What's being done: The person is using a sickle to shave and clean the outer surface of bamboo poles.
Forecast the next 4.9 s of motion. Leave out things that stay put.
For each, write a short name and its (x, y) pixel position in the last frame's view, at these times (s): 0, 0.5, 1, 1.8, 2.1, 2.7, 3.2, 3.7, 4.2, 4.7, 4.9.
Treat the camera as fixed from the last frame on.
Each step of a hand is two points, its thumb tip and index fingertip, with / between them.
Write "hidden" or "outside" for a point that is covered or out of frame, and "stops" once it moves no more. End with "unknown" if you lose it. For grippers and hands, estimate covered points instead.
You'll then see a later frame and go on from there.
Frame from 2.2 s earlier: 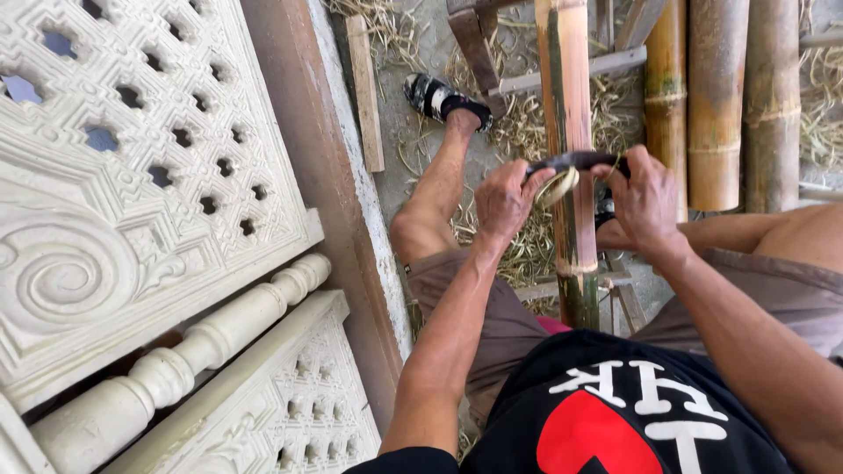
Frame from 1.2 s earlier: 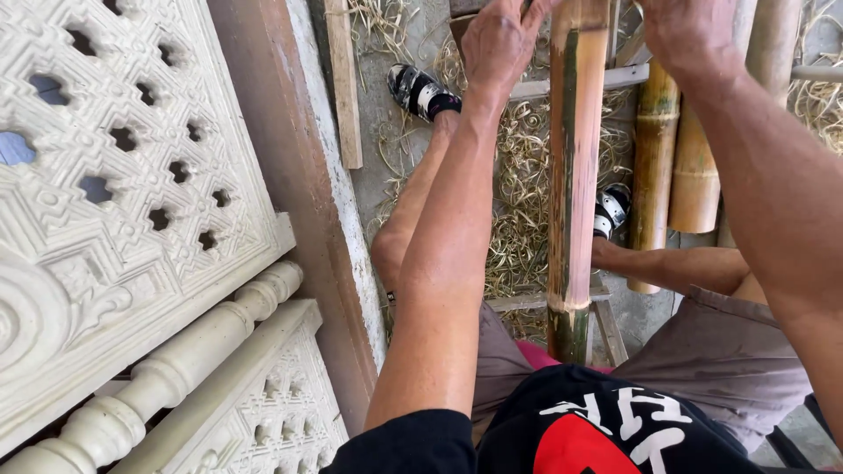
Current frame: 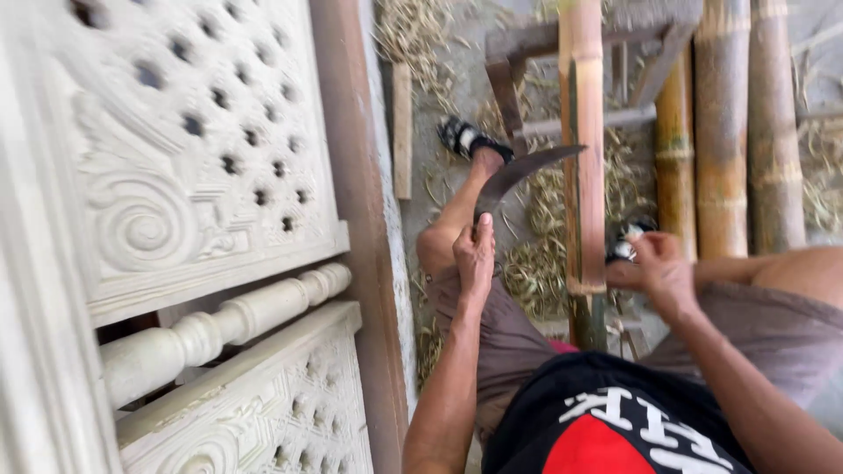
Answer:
curved metal sickle: (511, 174) (499, 148) (570, 146) (581, 28) (587, 49) (593, 248) (580, 112) (575, 41) (587, 170) (571, 278) (572, 224)
left hand: (489, 217)/(493, 236) (491, 197)/(504, 215) (532, 165)/(518, 181) (562, 40)/(542, 59) (564, 62)/(545, 80) (574, 255)/(544, 264) (556, 123)/(537, 142) (553, 57)/(535, 73) (560, 184)/(537, 196) (554, 283)/(534, 279) (551, 232)/(533, 238)
right hand: (632, 239)/(646, 238) (562, 250)/(601, 237) (661, 170)/(681, 162) (610, 38)/(627, 35) (613, 61)/(625, 53) (612, 265)/(632, 269) (609, 116)/(617, 116) (603, 51)/(610, 39) (609, 175)/(629, 185) (608, 295)/(616, 288) (605, 248)/(619, 237)

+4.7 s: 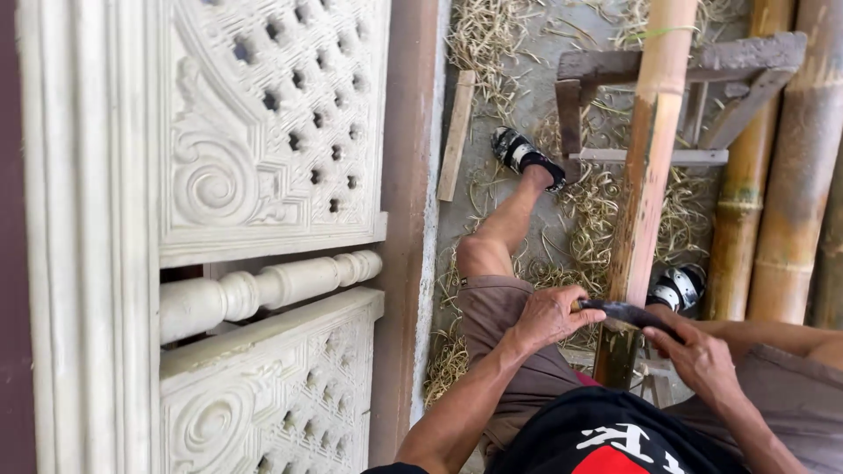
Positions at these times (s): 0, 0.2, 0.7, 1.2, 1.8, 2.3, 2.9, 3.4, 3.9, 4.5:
curved metal sickle: (616, 311) (629, 255) (672, 62) (651, 141) (620, 302) (654, 60) (646, 188) (619, 273) (654, 73) (637, 237)
left hand: (602, 313)/(579, 304) (607, 260)/(585, 263) (640, 79)/(617, 95) (623, 154)/(599, 165) (599, 296)/(574, 298) (629, 76)/(606, 91) (620, 196)/(596, 203) (595, 273)/(571, 279) (635, 82)/(612, 95) (611, 244)/(589, 247)
right hand: (651, 335)/(661, 330) (660, 286)/(677, 278) (701, 78)/(721, 75) (683, 153)/(703, 161) (651, 321)/(663, 333) (685, 67)/(700, 64) (676, 197)/(701, 216) (644, 298)/(656, 293) (695, 74)/(703, 76) (665, 253)/(694, 274)

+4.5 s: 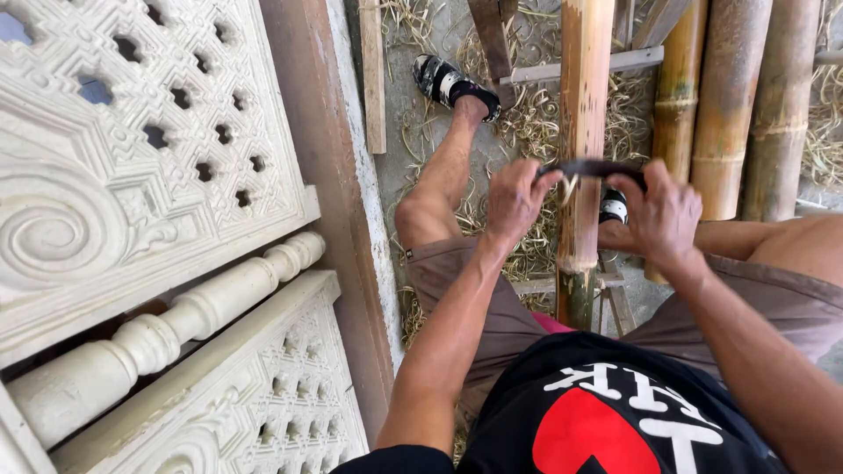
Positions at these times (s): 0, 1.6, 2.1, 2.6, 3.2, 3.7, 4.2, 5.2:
curved metal sickle: (584, 167) (535, 127) (574, 93) outside (591, 167) (578, 139) outside (569, 236)
left hand: (558, 181)/(536, 187) (514, 162)/(503, 176) (548, 111)/(527, 128) (557, 7)/(529, 29) (564, 176)/(536, 186) (552, 147)/(528, 164) (562, 10)/(538, 20) (547, 244)/(525, 243)

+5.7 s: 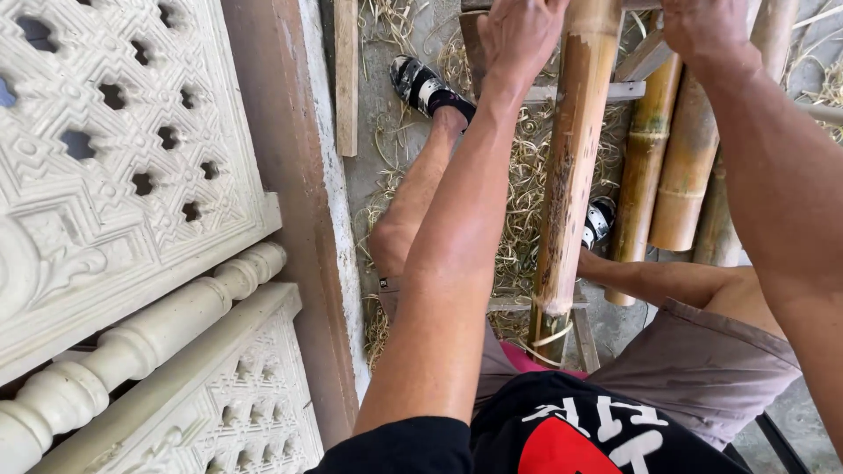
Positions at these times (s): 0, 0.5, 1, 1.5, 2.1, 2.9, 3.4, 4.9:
curved metal sickle: (588, 175) (597, 103) (574, 266) (575, 117) (574, 74) (558, 249) (572, 41) (465, 196)
left hand: outside/(546, 1) (565, 123)/(536, 133) (552, 278)/(526, 273) (547, 131)/(531, 134) (550, 96)/(523, 101) (534, 260)/(506, 260) (554, 50)/(532, 50) (449, 270)/(468, 274)
right hand: (689, 2)/outside (632, 111)/(658, 120) (608, 274)/(628, 291) (611, 118)/(625, 123) (615, 87)/(643, 89) (579, 289)/(607, 276) (615, 48)/(636, 40) (557, 251)/(556, 264)

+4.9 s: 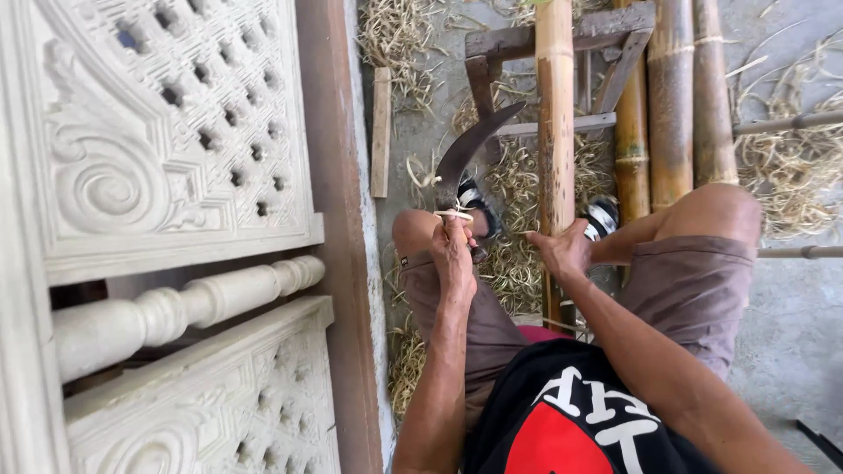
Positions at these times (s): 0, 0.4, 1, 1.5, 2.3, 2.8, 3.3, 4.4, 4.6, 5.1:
curved metal sickle: (458, 153) (479, 129) (559, 135) (561, 10) (571, 167) (555, 205) (540, 20) (575, 255) (568, 242) (576, 86)
left hand: (449, 215)/(465, 224) (465, 184)/(478, 197) (520, 157)/(509, 173) (534, 27)/(512, 42) (543, 177)/(523, 184) (537, 215)/(513, 225) (527, 31)/(509, 45) (551, 261)/(528, 265) (547, 245)/(522, 255) (547, 102)/(528, 115)
right hand: (546, 228)/(548, 246) (538, 257)/(560, 244) (607, 122)/(626, 106) (581, 23)/(596, 21) (590, 169)/(612, 177) (582, 226)/(589, 220) unknown

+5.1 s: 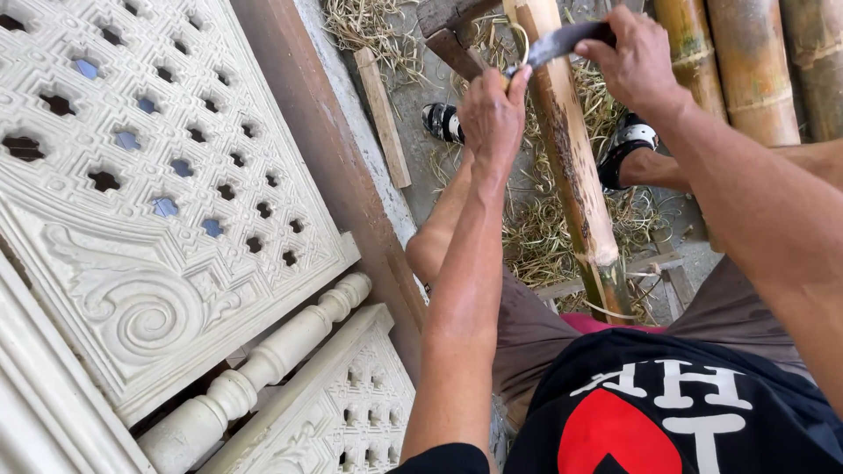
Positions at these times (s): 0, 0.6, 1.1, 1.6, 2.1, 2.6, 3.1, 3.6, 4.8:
curved metal sickle: (556, 42) (603, 221) (548, 139) (490, 4) (554, 109) (568, 238) (551, 171) (533, 98) hidden
left hand: (525, 73)/(508, 93) (579, 238)/(553, 249) (525, 161)/(509, 174) (484, 6)/(470, 25) (527, 130)/(506, 139) (538, 247)/(522, 252) (479, 17)/(467, 32) (511, 121)/(495, 130) (472, 6)/(462, 8)
right hand: (576, 48)/(603, 42) (624, 222)/(649, 218) (577, 142)/(599, 138) unknown

